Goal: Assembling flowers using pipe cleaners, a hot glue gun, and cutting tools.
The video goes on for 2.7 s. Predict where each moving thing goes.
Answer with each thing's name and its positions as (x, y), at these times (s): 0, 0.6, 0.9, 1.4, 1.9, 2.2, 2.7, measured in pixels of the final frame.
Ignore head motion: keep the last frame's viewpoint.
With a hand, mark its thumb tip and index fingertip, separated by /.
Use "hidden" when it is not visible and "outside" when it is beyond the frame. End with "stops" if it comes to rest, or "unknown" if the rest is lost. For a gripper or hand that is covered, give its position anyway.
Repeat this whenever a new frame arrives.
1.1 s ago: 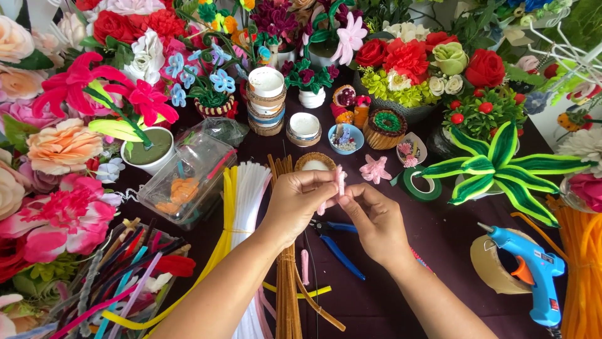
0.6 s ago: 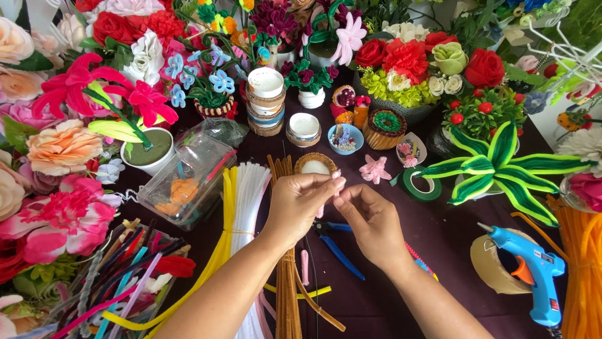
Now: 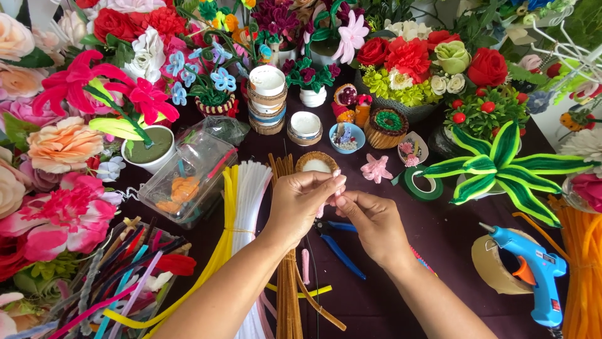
pink pipe cleaner petal bunch: (335, 188) (348, 195) (348, 195) (335, 187) (321, 173) (321, 172) (316, 170)
left hand: (341, 180)/(343, 179) (349, 196)/(356, 193) (346, 196)/(354, 191) (341, 174)/(343, 176) (327, 166)/(329, 162) (321, 167)/(323, 159) (316, 162)/(317, 160)
right hand: (339, 197)/(330, 203) (350, 189)/(349, 192) (358, 186)/(351, 186) (336, 203)/(322, 205) (319, 228)/(319, 227) (304, 262)/(301, 261) (301, 279)/(303, 276)

